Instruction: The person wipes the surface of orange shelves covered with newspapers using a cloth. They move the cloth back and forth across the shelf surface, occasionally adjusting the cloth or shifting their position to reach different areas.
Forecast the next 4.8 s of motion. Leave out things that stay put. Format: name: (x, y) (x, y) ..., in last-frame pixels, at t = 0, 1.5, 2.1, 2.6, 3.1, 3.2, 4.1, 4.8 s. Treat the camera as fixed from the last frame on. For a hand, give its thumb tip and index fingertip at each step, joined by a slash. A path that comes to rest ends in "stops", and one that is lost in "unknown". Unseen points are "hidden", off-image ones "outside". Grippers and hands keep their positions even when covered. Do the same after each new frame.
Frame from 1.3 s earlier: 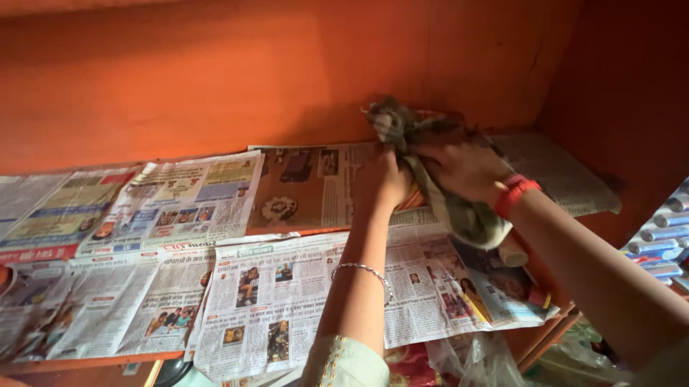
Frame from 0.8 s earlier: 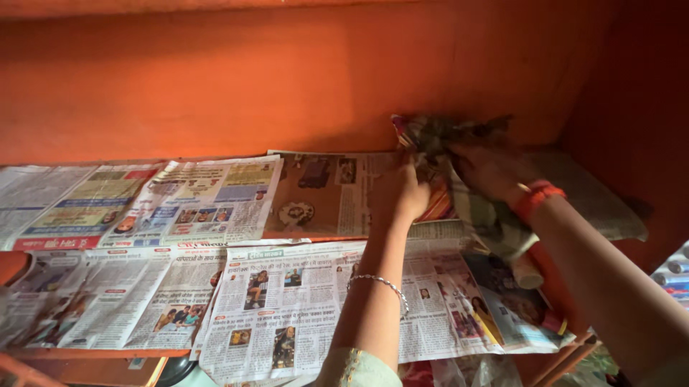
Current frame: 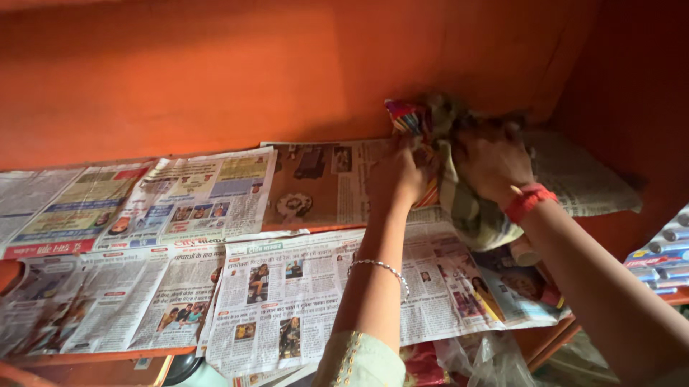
green plaid cloth: (465, 183) (474, 189) (459, 165) (472, 187) (464, 170) (463, 170) (480, 184) (471, 192)
pink and orange striped packet: (424, 156) (437, 148) (418, 140) (436, 147) (432, 167) (432, 167) (426, 154) (431, 168)
left hand: (434, 157)/(411, 134) (428, 158)/(414, 136) (423, 145)/(412, 127) (427, 162)/(414, 158) (424, 156)/(408, 125) (424, 158)/(407, 125) (421, 165)/(402, 143) (416, 162)/(378, 112)
right hand: (454, 146)/(456, 139) (464, 161)/(451, 152) (438, 136)/(448, 132) (473, 176)/(458, 162) (437, 145)/(430, 132) (434, 140)/(433, 132) (458, 158)/(455, 147) (438, 169)/(423, 152)

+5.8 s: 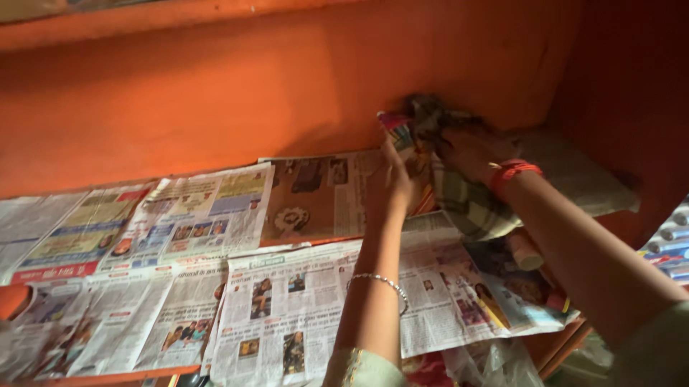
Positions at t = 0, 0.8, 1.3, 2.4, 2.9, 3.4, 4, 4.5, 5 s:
green plaid cloth: (463, 177) (469, 195) (483, 211) (462, 186) (459, 180) (472, 208) (454, 204) (606, 356) outside
pink and orange striped packet: (420, 161) (422, 156) (423, 166) (407, 163) (412, 163) (412, 153) (404, 158) hidden hidden
left hand: (416, 170)/(377, 128) (405, 156)/(386, 142) (409, 135)/(386, 145) (436, 171)/(421, 144) (438, 162)/(422, 134) (426, 165)/(423, 154) (438, 182)/(429, 152) (583, 352)/(585, 309) outside
right hand: (435, 144)/(441, 140) (465, 156)/(478, 148) (471, 176)/(486, 142) (438, 154)/(436, 148) (441, 156)/(441, 148) (448, 163)/(444, 151) (453, 195)/(451, 177) (591, 371)/(602, 347) outside

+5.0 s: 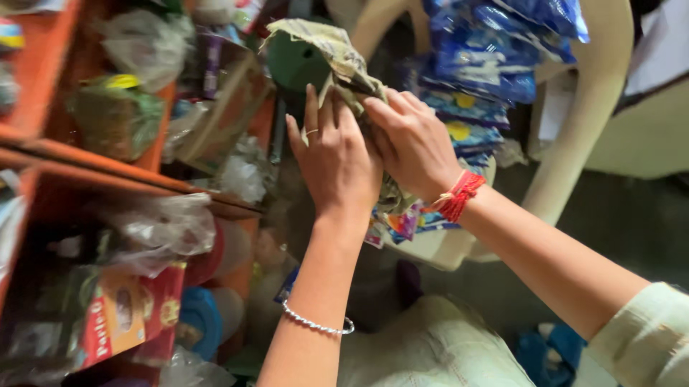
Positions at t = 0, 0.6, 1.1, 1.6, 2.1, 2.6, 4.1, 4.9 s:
green plaid cloth: (350, 91) (466, 75) (456, 85) (462, 135) (448, 139) (445, 114) (439, 123) (429, 140)
pink and orange striped packet: hidden (452, 111) (460, 153) (446, 170) (441, 166) (447, 179) stops
blue Gagan detergent packet: hidden (392, 131) (392, 131) (392, 131) (392, 131) (400, 140) (407, 155) (430, 140)
left hand: (357, 121)/(338, 87) (457, 119)/(450, 94) (451, 131)/(436, 115) (441, 161)/(431, 141) (435, 153)/(413, 138) (420, 164)/(389, 151) (411, 184)/(406, 180) (415, 180)/(408, 177)
right hand: (373, 129)/(364, 101) (474, 117)/(471, 88) (465, 119)/(460, 93) (469, 155)/(456, 131) (470, 162)/(456, 142) (461, 144)/(451, 116) (436, 139)/(426, 121) (427, 156)/(412, 140)

